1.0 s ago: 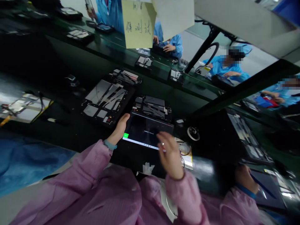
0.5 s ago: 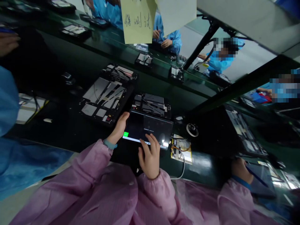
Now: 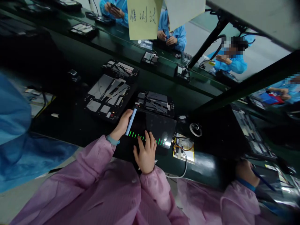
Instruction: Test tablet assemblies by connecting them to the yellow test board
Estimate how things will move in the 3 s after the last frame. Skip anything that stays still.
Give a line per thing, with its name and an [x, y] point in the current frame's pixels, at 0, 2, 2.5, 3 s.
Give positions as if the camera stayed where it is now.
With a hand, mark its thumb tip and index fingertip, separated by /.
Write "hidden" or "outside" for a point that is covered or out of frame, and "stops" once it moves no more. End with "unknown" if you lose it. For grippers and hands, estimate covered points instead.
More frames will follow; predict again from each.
clear protective film: hidden [158, 156] [150, 161] [148, 157]
right hand: [136, 148]/[137, 138] [181, 160]/[180, 161] [166, 194]/[161, 194] [166, 187]/[161, 186]

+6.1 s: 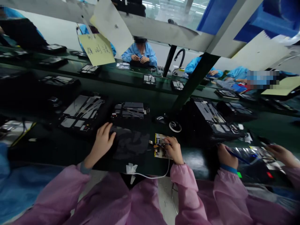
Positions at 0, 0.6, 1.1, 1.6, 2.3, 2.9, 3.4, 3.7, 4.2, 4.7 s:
black tablet assembly: [128, 143] [121, 142] [121, 142] [121, 142] [121, 142] [121, 142] [121, 142] [126, 144] [123, 143] [122, 140]
white cable: [168, 167] [170, 164] hidden hidden [157, 160] stops
left hand: [113, 132]/[112, 125] [163, 150]/[160, 149] [162, 148]/[159, 148] [162, 149]/[160, 151] [152, 143]/[152, 144] [151, 143]/[153, 144] [151, 140]/[152, 139] [115, 140]/[113, 134] [99, 143]/[98, 134] [92, 145]/[100, 137]
right hand: [166, 141]/[163, 140] [165, 150]/[162, 150] unknown

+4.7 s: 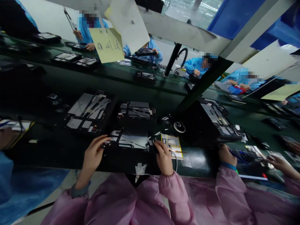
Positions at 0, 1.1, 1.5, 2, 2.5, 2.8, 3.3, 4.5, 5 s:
black tablet assembly: [131, 141] [129, 142] [129, 143] [153, 87] [134, 91] [116, 91] stops
black tablet assembly: [136, 111] [136, 111] [136, 111] [136, 111] [138, 111] [138, 111] [133, 139] [130, 148] [133, 138]
left hand: [102, 146]/[109, 138] [138, 154]/[137, 137] [138, 160]/[137, 138] [128, 125]/[126, 112] [127, 119]/[121, 109] [126, 118]/[124, 111] [112, 154]/[111, 145] [114, 163]/[110, 152] [100, 140]/[106, 139]
right hand: [161, 152]/[153, 142] [149, 144]/[149, 134] [150, 138]/[150, 134] [175, 93]/[175, 93] [151, 92]/[153, 92] [153, 108]/[154, 106] [154, 141]/[156, 131] [158, 151]/[151, 146] [169, 136]/[163, 138]

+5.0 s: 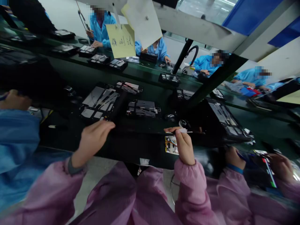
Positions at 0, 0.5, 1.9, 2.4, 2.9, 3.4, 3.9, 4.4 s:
black tablet assembly: [140, 131] [145, 135] [132, 145] [136, 138] stops
left hand: [112, 129]/[117, 129] [131, 106]/[129, 108] [118, 154]/[122, 143] [148, 140]/[152, 137] [167, 142]/[168, 140] [167, 141]/[167, 142] [161, 142]/[163, 144] [163, 142]/[163, 143]
right hand: [175, 131]/[169, 133] [174, 136]/[169, 137] [155, 148]/[160, 139] [179, 144]/[180, 137] [175, 152]/[171, 150] [179, 152]/[175, 148] [172, 146]/[169, 147] [172, 147]/[168, 145]

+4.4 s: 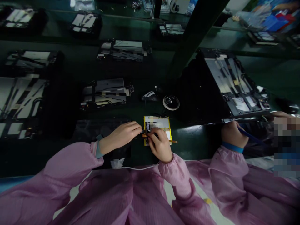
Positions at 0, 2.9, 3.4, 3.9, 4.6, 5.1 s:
stack of tablet assemblies: [125, 51] [65, 2] hidden outside outside outside
left hand: [138, 133]/[140, 134] outside outside outside [125, 156]/[130, 143] [154, 154]/[158, 153]

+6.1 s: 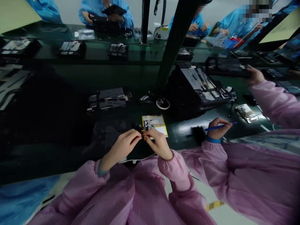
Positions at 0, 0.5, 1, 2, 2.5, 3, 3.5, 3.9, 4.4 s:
white cable: hidden hidden hidden [158, 145] [159, 145] [150, 145] [135, 145] stops
left hand: [140, 137]/[141, 140] [140, 137]/[140, 140] [140, 136]/[141, 139] [140, 136]/[141, 138] [137, 139]/[138, 136] [69, 144]/[68, 137] [72, 147]/[74, 138] [62, 150]/[67, 141] [69, 142]/[73, 135]
right hand: [145, 136]/[141, 137] [145, 137]/[142, 138] [144, 137]/[143, 139] [152, 127]/[148, 126] [155, 123]/[153, 120] [152, 134]/[146, 127] [118, 140]/[112, 132] [120, 148]/[122, 134] [89, 128]/[87, 122]

